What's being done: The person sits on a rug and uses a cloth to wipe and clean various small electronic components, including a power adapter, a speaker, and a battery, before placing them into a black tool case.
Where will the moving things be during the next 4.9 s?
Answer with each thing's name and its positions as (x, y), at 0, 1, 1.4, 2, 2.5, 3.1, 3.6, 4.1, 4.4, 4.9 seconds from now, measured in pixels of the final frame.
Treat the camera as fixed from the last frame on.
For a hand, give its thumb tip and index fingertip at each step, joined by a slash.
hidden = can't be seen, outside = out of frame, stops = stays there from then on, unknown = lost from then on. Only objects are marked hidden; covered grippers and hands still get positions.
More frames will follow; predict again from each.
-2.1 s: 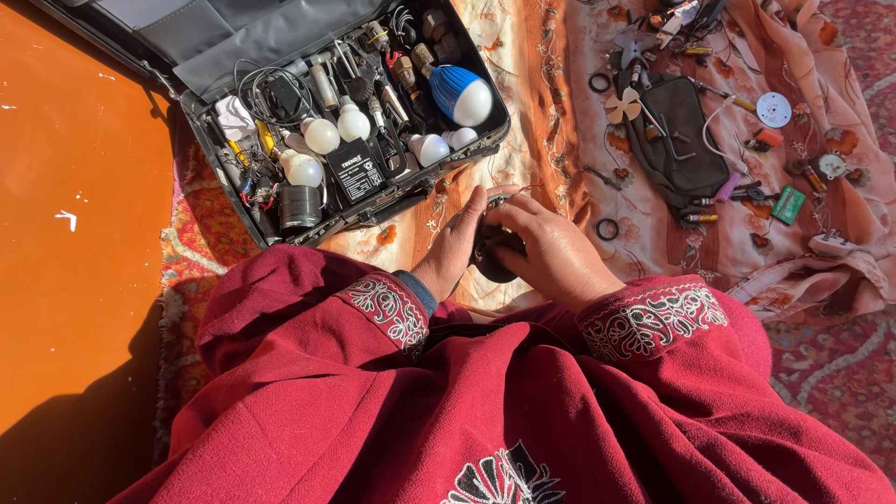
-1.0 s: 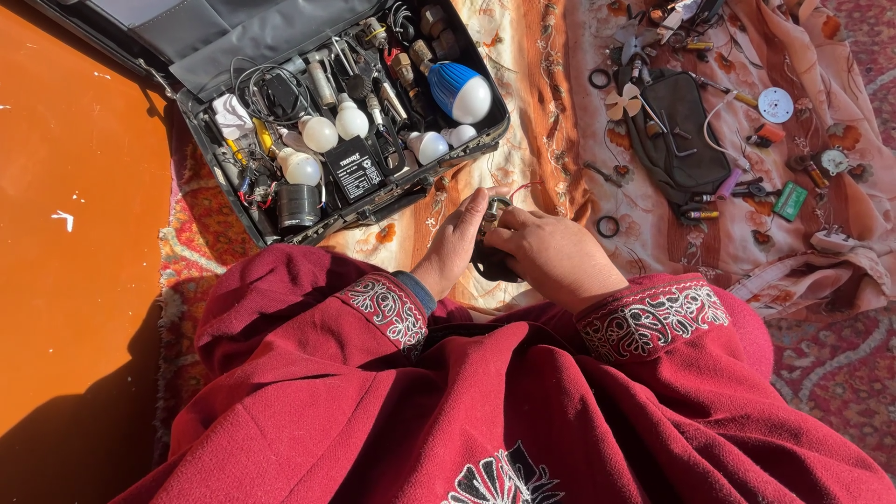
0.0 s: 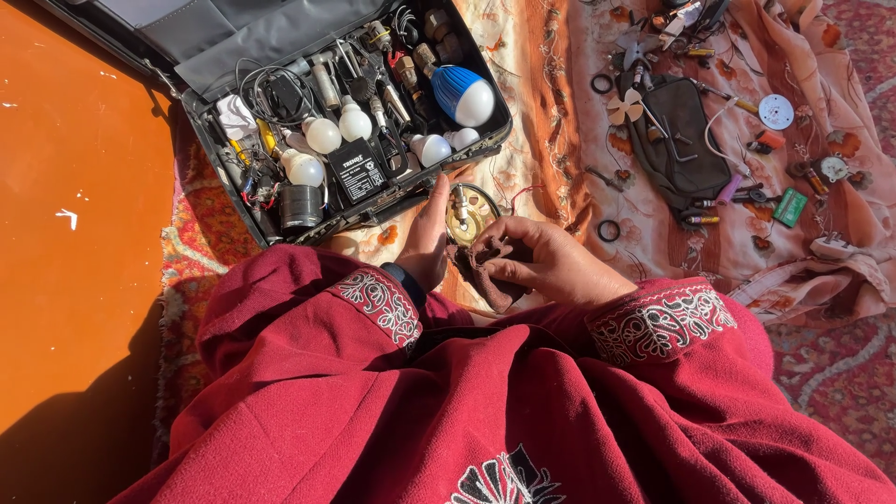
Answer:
round brass-colored speaker: (473, 217) (454, 177) (387, 92) (373, 62) (357, 61) (329, 52) (330, 60) stops
brown wiping cloth: (493, 269) (538, 277) stops
green rectangular battery: (790, 207) (790, 207) (790, 207) (790, 207) (790, 207) (790, 207) (790, 207) (790, 207) (785, 195) (664, 193)
left hand: (447, 178)/(472, 176) (427, 159)/(446, 166) (360, 101)/(360, 96) (357, 88)/(344, 64) (366, 88)/(334, 61) (350, 94)/(327, 49) (502, 163)/(506, 133) (628, 212)/(635, 204) (654, 197)/(658, 192) (652, 182)/(646, 184)
right hand: (474, 272)/(470, 251) (479, 187)/(479, 176) (403, 62)/(407, 63) (396, 45)/(402, 45) (379, 57)/(383, 47) (365, 73)/(365, 54) (500, 166)/(492, 164) (757, 202)/(769, 201) (762, 200)/(796, 210) (652, 212)/(650, 203)

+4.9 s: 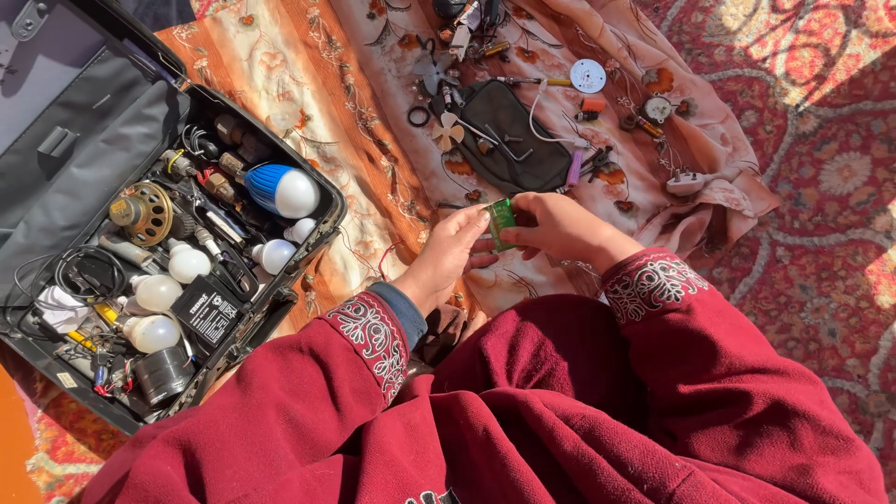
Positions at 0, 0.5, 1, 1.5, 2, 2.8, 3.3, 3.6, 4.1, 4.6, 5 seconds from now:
brown wiping cloth: (445, 330) (430, 320) (408, 267) (400, 293) (388, 309) (399, 308) (399, 308) (392, 318) (392, 300) (374, 345) (380, 329)
green rectangular battery: (501, 224) (369, 291) (360, 286) (361, 287) (354, 281) (346, 279) (356, 285) (354, 301) (346, 300) (328, 288) (349, 297)
left hand: (490, 214)/(495, 208) (377, 271)/(376, 259) (357, 263)/(366, 254) (366, 263)/(369, 248) (366, 260)/(366, 239) (347, 259)/(348, 242) (349, 260)/(343, 235) (347, 256)/(358, 242) (319, 257)/(366, 238) (311, 253)/(324, 231) (333, 251)/(360, 254)
right hand: (506, 239)/(505, 226) (433, 312)/(428, 276) (419, 263)/(436, 239) (387, 264)/(404, 244) (379, 286)/(391, 260) (380, 272)/(381, 255) (388, 268)/(384, 252) (374, 294)/(370, 278) (381, 268)/(373, 245) (360, 341)/(337, 333) (358, 287)/(352, 266)

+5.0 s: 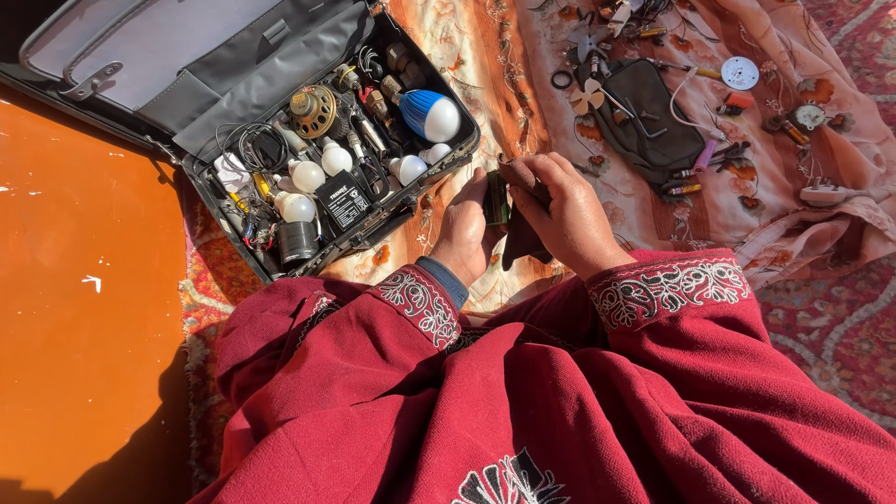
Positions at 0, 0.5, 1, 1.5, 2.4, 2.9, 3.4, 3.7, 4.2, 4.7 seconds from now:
brown wiping cloth: (524, 224) (520, 251) (531, 213) (543, 209) (535, 206) (556, 217) (519, 230) (513, 236) (518, 242) (523, 239)
green rectangular battery: (496, 197) (466, 185) (494, 196) (471, 176) (479, 179) (512, 188) (486, 214) (489, 216) (492, 222) (470, 202)
left hand: (481, 164)/(502, 174) (444, 154)/(463, 165) (515, 191)/(519, 185) (474, 165)/(467, 152) (463, 176)/(464, 155) (495, 183)/(500, 162) (488, 175)/(490, 151) (481, 168)/(491, 153) (490, 183)/(506, 170) (437, 158)/(469, 149)
right hand: (509, 188)/(511, 167) (482, 231)/(483, 220) (533, 190)/(516, 164) (546, 182)/(546, 159) (533, 180)/(536, 157) (547, 183)/(553, 166) (506, 195)/(517, 183) (498, 209)/(498, 185) (498, 219)/(502, 197) (512, 212)/(512, 202)

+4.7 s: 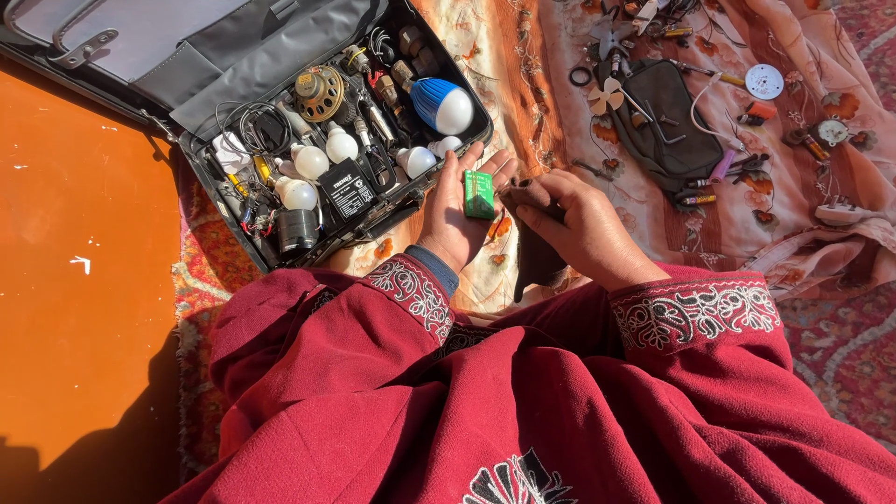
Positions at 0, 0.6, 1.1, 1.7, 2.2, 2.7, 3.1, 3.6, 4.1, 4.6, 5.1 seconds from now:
brown wiping cloth: (533, 238) (525, 228) (554, 199) (522, 243) (541, 206) (517, 235) (519, 241) (529, 227) (531, 216) (518, 234) (492, 286)
green rectangular battery: (479, 195) (502, 191) (493, 188) (484, 184) (485, 198) (488, 190) (468, 195) (491, 199) (479, 197) (489, 197) (453, 188)
left hand: (448, 148)/(481, 140) (496, 165)/(510, 146) (484, 157)/(503, 139) (463, 150)/(485, 145) (496, 174)/(504, 156) (484, 156)/(508, 139) (472, 170)/(480, 138) (489, 173)/(513, 134) (464, 152)/(498, 133) (481, 160)/(509, 153) (453, 164)/(459, 127)
right hand: (524, 210)/(524, 198) (507, 215)/(497, 188) (545, 175)/(568, 187) (498, 228)/(501, 223) (535, 185)/(550, 189) (500, 209)/(492, 189) (514, 221)/(513, 221) (517, 204)/(523, 194) (526, 195)/(529, 176) (502, 237)/(486, 206) (458, 189)/(461, 191)

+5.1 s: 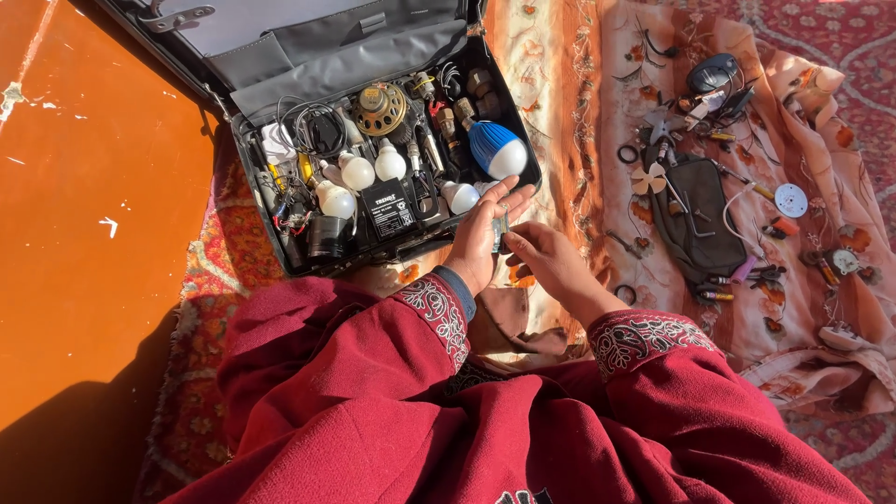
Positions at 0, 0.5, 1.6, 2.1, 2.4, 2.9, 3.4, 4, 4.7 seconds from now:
brown wiping cloth: (512, 325) (512, 325) (512, 325) (512, 325) (512, 325) (512, 325) (512, 325) (485, 329) (625, 279)
green rectangular battery: (500, 232) (441, 120) (421, 116) stops
small round metal motor: (844, 260) (844, 260) (844, 260) (844, 260) (833, 258) (840, 228) (593, 228) (520, 242) (558, 234)
left hand: (504, 210)/(515, 175) (437, 140)/(428, 121) (462, 146)/(456, 127) (614, 270)/(622, 254) (635, 279)/(633, 275) (643, 261)/(648, 257) (582, 223)/(584, 216) (533, 208)/(528, 217) (548, 228)/(549, 207)
right hand: (506, 235)/(504, 236) (454, 125)/(459, 123) (500, 161)/(493, 153) (770, 252)/(768, 242) (838, 254)/(861, 261) (842, 242)/(843, 225) (598, 249)/(599, 202) (507, 322)/(507, 314) (658, 285)/(662, 283)

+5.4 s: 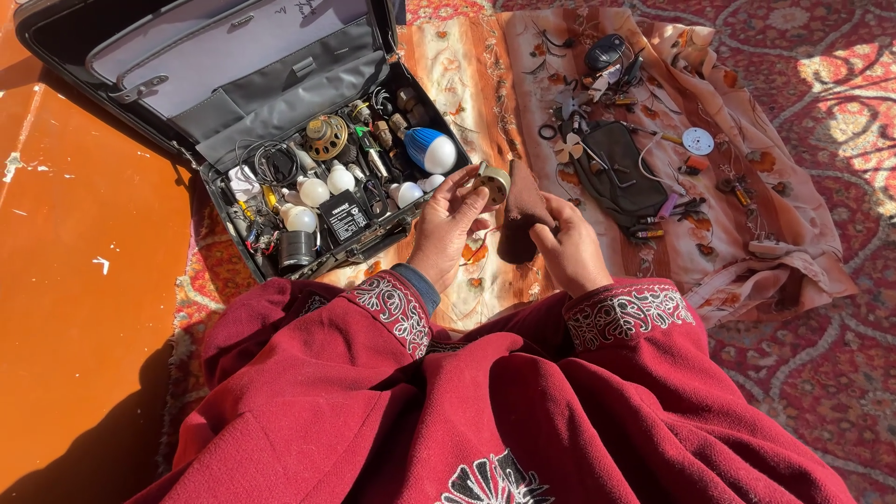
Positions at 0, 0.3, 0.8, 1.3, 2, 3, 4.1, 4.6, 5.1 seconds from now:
brown wiping cloth: (522, 213) (510, 207) (517, 206) (560, 220) (510, 244) (517, 240) (514, 229) (541, 213) (538, 224)
small round metal motor: (491, 186) (480, 209) (489, 205) (499, 200) (469, 189) (481, 195) (493, 204) (487, 218) (477, 216)
left hand: (486, 191)/(480, 170) (507, 216)/(503, 197) (506, 212)/(505, 190) (497, 207)/(491, 172) (464, 187)/(461, 184) (470, 195)/(468, 196) (489, 208)/(502, 192) (471, 209)/(479, 199) (464, 206)/(472, 198)
right hand: (537, 232)/(534, 219) (530, 232)/(541, 220) (520, 209)/(533, 204) (579, 202)/(587, 198) (508, 259)/(502, 221) (507, 243)/(506, 210) (499, 216)/(500, 205) (523, 213)/(527, 193) (524, 222)/(529, 204)

